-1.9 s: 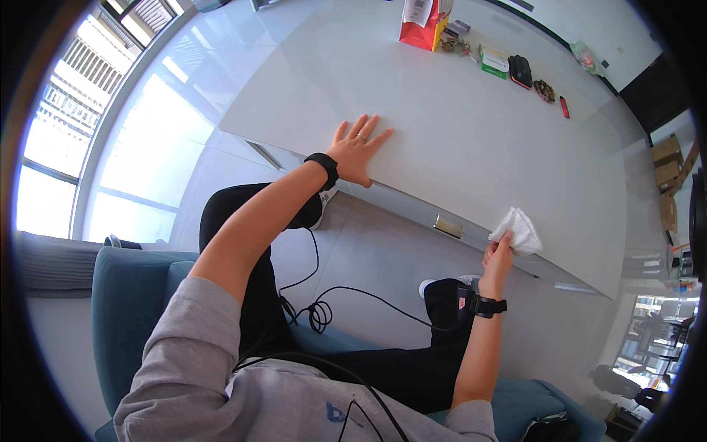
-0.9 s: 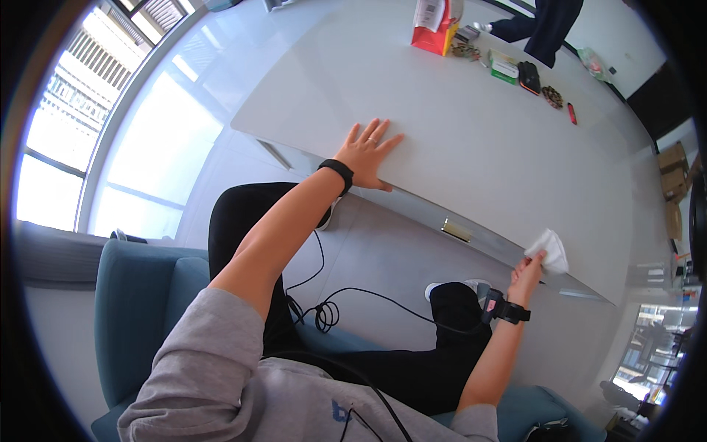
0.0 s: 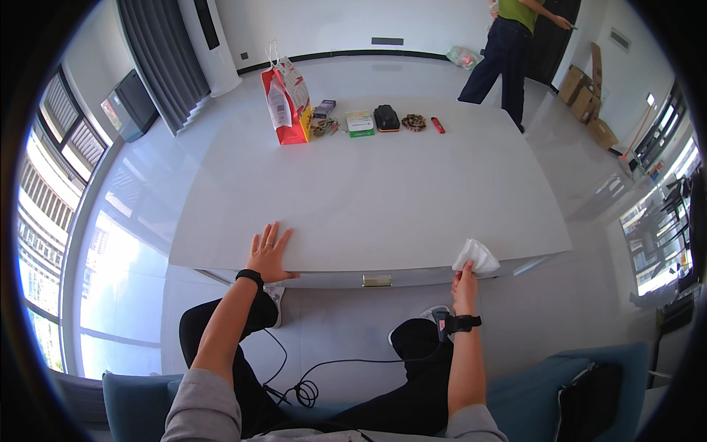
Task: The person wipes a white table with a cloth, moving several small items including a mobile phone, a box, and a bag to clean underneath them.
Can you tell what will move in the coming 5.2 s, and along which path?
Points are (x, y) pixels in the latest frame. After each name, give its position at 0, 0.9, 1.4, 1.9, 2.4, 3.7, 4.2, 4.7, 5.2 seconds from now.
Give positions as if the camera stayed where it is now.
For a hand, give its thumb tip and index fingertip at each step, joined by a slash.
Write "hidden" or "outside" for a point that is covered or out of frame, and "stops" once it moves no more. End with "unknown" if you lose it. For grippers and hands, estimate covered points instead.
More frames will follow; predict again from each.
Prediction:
white wiping cloth: (476, 257) (460, 283) (479, 264) (517, 262) (505, 264) (523, 265) (552, 258) (546, 256) (517, 259)
right hand: (472, 259)/(458, 275) (459, 289)/(453, 299) (476, 278)/(488, 278) (520, 275)/(521, 275) (494, 270)/(507, 266) (519, 265)/(526, 264) (545, 261)/(550, 256) (542, 257)/(548, 257) (506, 261)/(518, 258)

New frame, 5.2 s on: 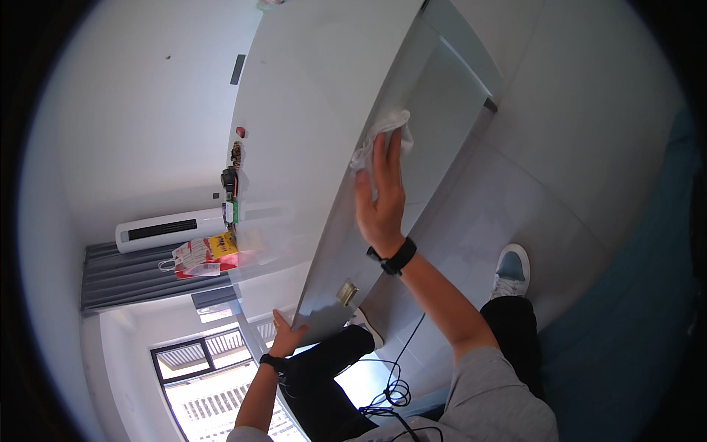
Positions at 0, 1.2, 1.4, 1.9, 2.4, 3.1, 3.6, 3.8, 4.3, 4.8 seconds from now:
white wiping cloth: (384, 137) (451, 132) (415, 143) (397, 176) (428, 207) (367, 266) (335, 336) (321, 368) (297, 343) (285, 324)
left hand: (308, 326)/(272, 309) (303, 324)/(271, 309) (306, 323)/(273, 308) (306, 323)/(274, 308) (305, 324)/(275, 300) (321, 303)/(287, 283) (325, 355)/(300, 336) (330, 384)/(305, 372) (301, 352)/(304, 344) (295, 324)/(283, 316)
right hand: (368, 169)/(384, 132) (441, 137)/(456, 123) (403, 165)/(420, 139) (385, 203)/(391, 179) (425, 215)/(430, 204) (368, 269)/(364, 261) (355, 361)/(341, 335) (329, 372)/(325, 353) (416, 395)/(436, 371) (442, 371)/(469, 353)

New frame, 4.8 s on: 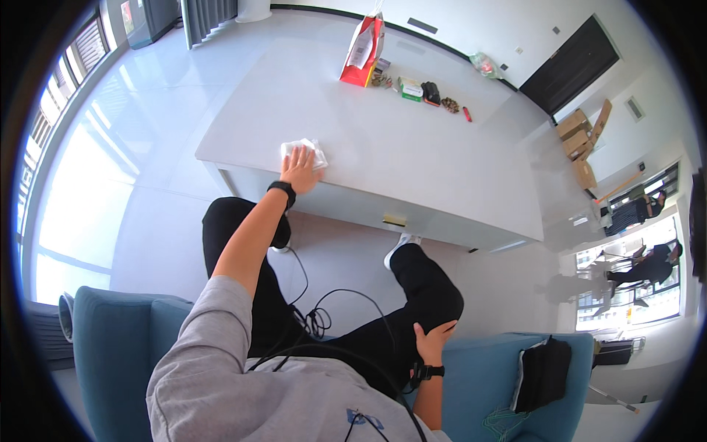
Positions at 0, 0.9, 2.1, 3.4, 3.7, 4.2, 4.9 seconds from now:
white wiping cloth: (303, 155) (321, 156) hidden (331, 151) (335, 154) (342, 174) (358, 166)
left hand: (320, 172)/(310, 150) (337, 201)/(330, 155) unknown

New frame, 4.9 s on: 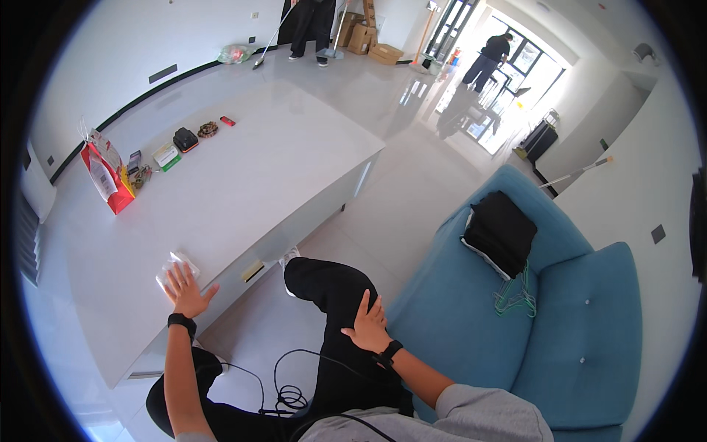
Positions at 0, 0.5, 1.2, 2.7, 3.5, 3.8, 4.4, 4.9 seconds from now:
white wiping cloth: (177, 273) (163, 283) (111, 341) hidden hidden (145, 287) (156, 277) (153, 296)
left hand: (217, 289)/(183, 264) (193, 294)/(166, 277) (132, 332)/(113, 327) unknown
right hand: (343, 329)/(369, 292) (344, 328)/(368, 291) (347, 329)/(371, 291) (372, 324)/(393, 285) (360, 320)/(377, 276) (352, 324)/(359, 283) outside outside

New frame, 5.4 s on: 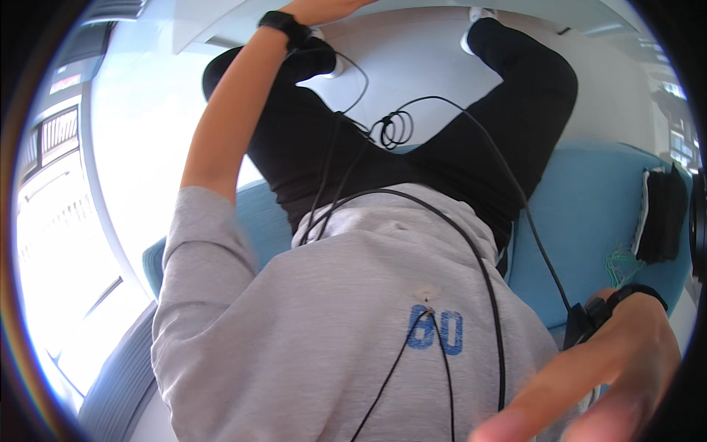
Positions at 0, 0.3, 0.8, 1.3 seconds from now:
right hand: outside (605, 203)/(603, 93) (508, 166)/(559, 119) (509, 155)/(554, 115)

